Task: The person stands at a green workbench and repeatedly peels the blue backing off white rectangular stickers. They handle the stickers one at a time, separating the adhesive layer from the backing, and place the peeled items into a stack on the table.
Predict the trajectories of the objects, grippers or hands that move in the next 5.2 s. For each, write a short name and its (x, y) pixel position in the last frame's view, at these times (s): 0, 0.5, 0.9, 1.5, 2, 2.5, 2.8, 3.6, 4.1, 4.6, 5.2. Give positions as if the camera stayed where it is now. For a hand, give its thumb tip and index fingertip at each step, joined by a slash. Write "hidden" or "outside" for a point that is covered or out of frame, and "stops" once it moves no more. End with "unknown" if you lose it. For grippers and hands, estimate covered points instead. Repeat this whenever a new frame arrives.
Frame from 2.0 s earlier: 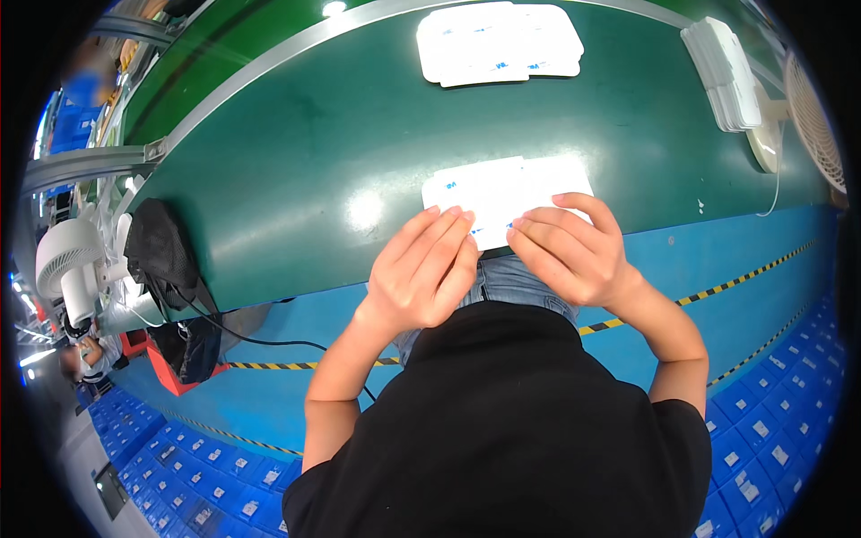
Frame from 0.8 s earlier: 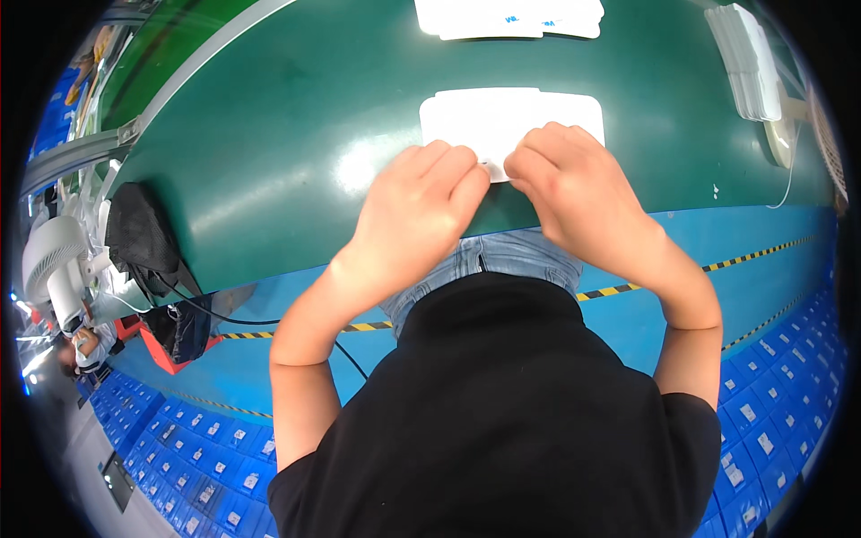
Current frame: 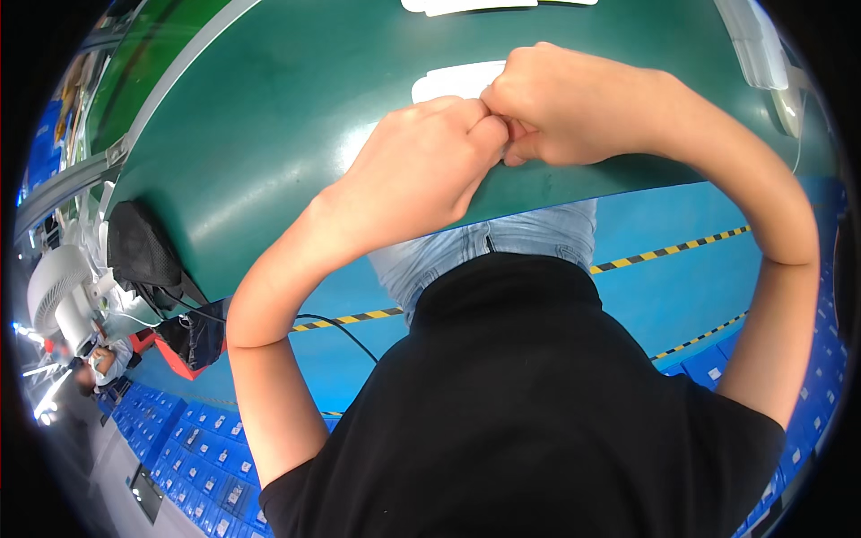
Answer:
bunch of white 3M stickers: (495, 94) (493, 112) (502, 109) (507, 111) (505, 109) (504, 110) (502, 115) (516, 109) (480, 31) (464, 21) outside
left hand: (482, 160)/(485, 145) (476, 212)/(477, 155) (467, 203)/(480, 151) (478, 195)/(492, 156) (445, 199)/(466, 163) (444, 206)/(456, 167) (438, 215)/(453, 172) (430, 203)/(428, 135) (399, 41)/(421, 17) (386, 44)/(409, 24) (387, 66)/(428, 63)
right hand: (524, 150)/(526, 135) (522, 159)/(531, 133) (541, 152)/(553, 112) (555, 149)/(557, 115) (553, 145)/(553, 112) (555, 151)/(556, 114) (560, 155)/(564, 118) (539, 69)/(545, 55) outside outside unknown

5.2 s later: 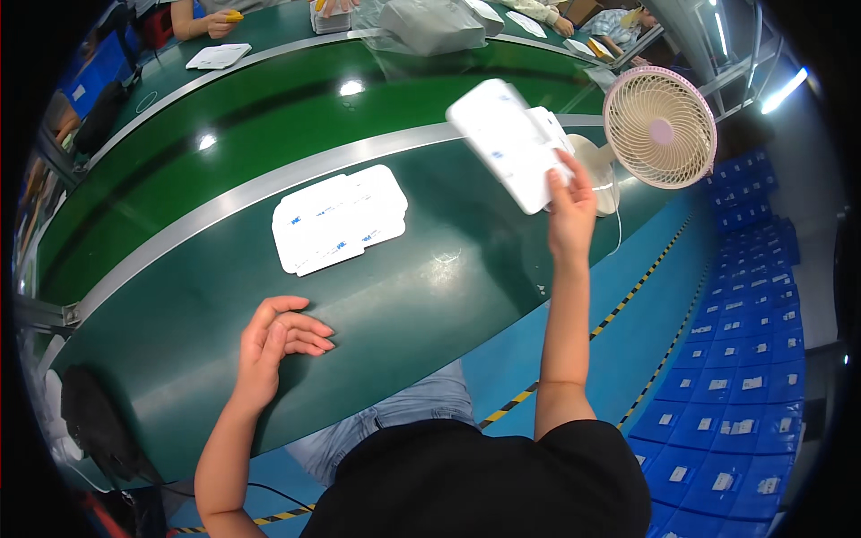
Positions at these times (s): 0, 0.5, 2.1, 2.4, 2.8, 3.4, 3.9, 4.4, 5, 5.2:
bunch of white 3M stickers: (510, 144) (562, 144) (550, 150) stops
bunch of white 3M stickers: hidden hidden (336, 222) (336, 222) (340, 235) (335, 240) (334, 245) (340, 249) (341, 254) (340, 257)
left hand: (278, 316)/(303, 303) (281, 319)/(312, 316) (283, 314)/(298, 305) (288, 297)/(266, 260) (307, 274)/(275, 231) (304, 272)/(274, 239) (303, 273)/(278, 238) (299, 277)/(287, 253) (300, 282)/(286, 245) (298, 281)/(288, 243)
right hand: (547, 172)/(552, 152) (586, 163)/(591, 153) (356, 232)/(354, 188) (348, 248)/(345, 199) (353, 267)/(345, 213) (357, 254)/(351, 200) (358, 248)/(353, 196) (362, 254)/(361, 207) (368, 251)/(368, 201) (364, 259)/(366, 202)

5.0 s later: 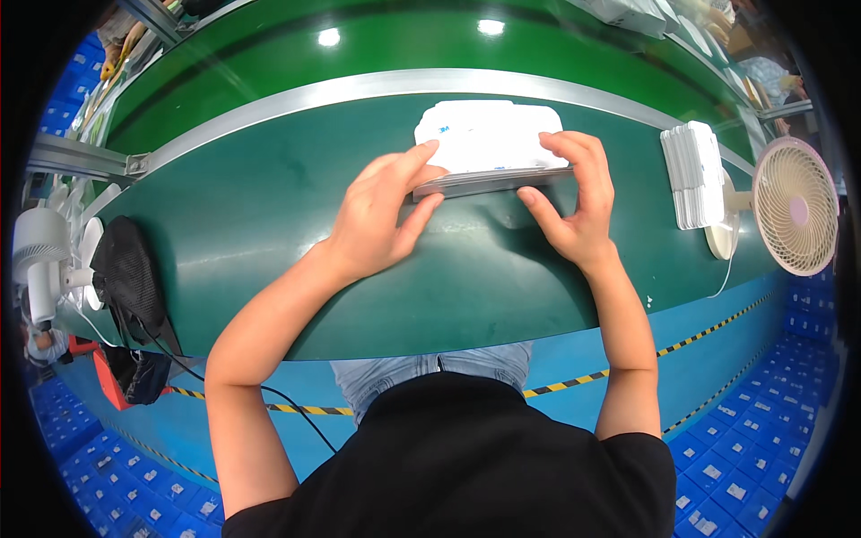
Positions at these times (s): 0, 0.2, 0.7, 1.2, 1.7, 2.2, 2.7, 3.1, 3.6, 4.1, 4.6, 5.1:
bunch of white 3M stickers: (490, 182) (487, 184) (468, 193) (473, 193) (478, 198) (478, 260) (477, 271) (478, 279) stops
left hand: (430, 194)/(437, 149) (428, 192)/(435, 148) (421, 195)/(428, 162) (427, 200)/(436, 173) (423, 201)/(426, 189) (448, 240)/(445, 238) (439, 237)/(436, 232) (441, 245)/(434, 243) (421, 268)/(432, 258) (449, 323)/(419, 271) (492, 330)/(466, 259) (483, 324)/(459, 259)
right hand: (517, 190)/(542, 139) (514, 197)/(542, 139) (522, 189)/(524, 168) (507, 204)/(511, 161) (509, 201)/(509, 171) (491, 239)/(488, 223) (480, 246)/(484, 230) (481, 247)/(487, 238) (489, 261)/(489, 254) (503, 283)/(491, 261) (498, 280)/(488, 257) (493, 296)/(485, 253)

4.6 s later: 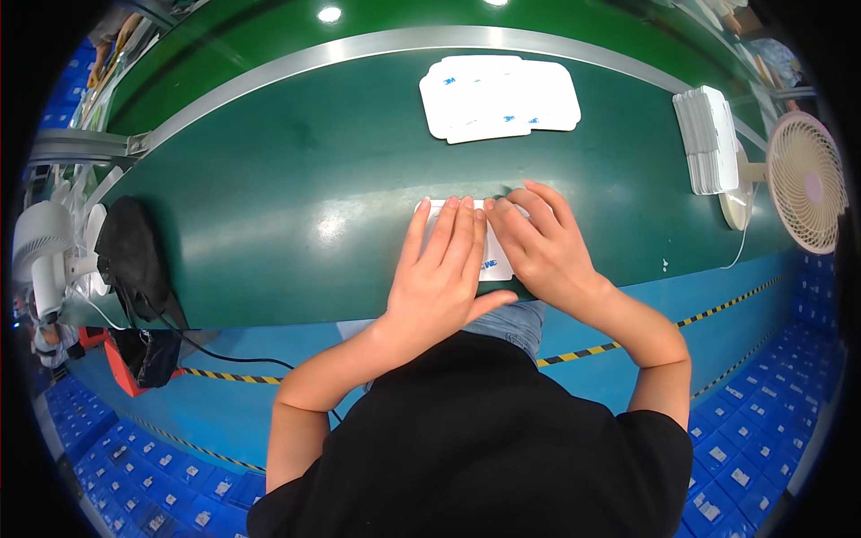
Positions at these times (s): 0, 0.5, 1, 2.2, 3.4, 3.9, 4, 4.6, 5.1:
bunch of white 3M stickers: (484, 241) (485, 242) (484, 243) (481, 239) (488, 235) (483, 246) (481, 244) (488, 234) (484, 223)
left hand: (504, 291)/(476, 216) (495, 285)/(469, 216) (495, 293)/(457, 216) (478, 295)/(460, 220) (461, 295)/(454, 237) (439, 275)/(452, 263) (437, 272)/(452, 260) (443, 284)/(451, 277) (444, 284)/(453, 278)
right hand: (510, 239)/(500, 214) (506, 254)/(496, 209) (495, 243)/(482, 206) (496, 284)/(494, 250) (495, 198)/(497, 193) (493, 205)/(495, 193) (496, 219)/(501, 204) (504, 276)/(501, 270) (504, 274)/(509, 273)

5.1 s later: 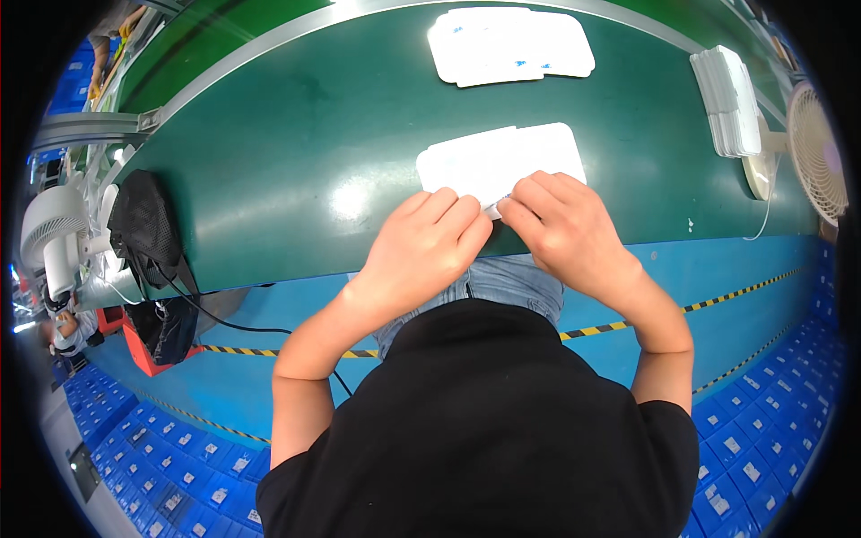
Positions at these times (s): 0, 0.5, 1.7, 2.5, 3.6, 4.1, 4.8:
bunch of white 3M stickers: (500, 171) (493, 159) (461, 143) (460, 143) (457, 142) stops
left hand: (459, 235)/(469, 227) (473, 210)/(476, 206) (479, 231)/(464, 180) (451, 233)/(449, 195) (456, 230)/(449, 193) (453, 232)/(448, 195) (444, 233)/(441, 197)
right hand: (523, 225)/(527, 222) (523, 197)/(515, 195) (504, 167)/(514, 136) (514, 165)/(521, 137) (496, 173)/(514, 134) (505, 169)/(511, 134) (484, 176)/(511, 133)

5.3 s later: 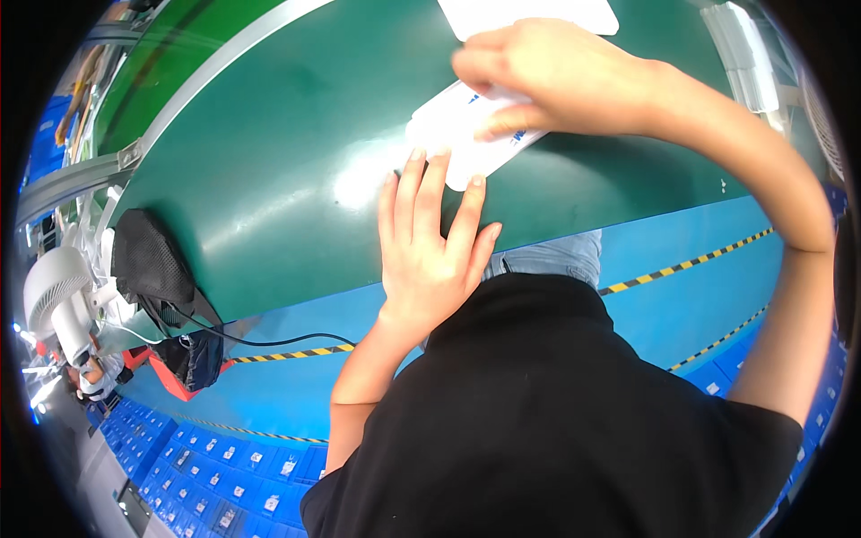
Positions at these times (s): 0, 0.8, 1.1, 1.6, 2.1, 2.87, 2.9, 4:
bunch of white 3M stickers: (487, 124) (481, 125) (456, 130) (384, 169) (474, 161) (484, 118) (475, 116) (505, 131)
left hand: (487, 223)/(479, 183) (411, 151)/(418, 117) (384, 168)/(386, 138) (313, 222)/(312, 188) (394, 170)/(391, 130) (393, 130)/(393, 95) (388, 128)/(391, 94) (439, 154)/(417, 91)
right hand: (501, 124)/(499, 84) (565, 42)/(549, 10) (592, 110)/(590, 73) (530, 108)/(531, 89) (550, 94)/(534, 99) (549, 139)/(570, 21) (542, 157)/(574, 17) (569, 171)/(576, 41)

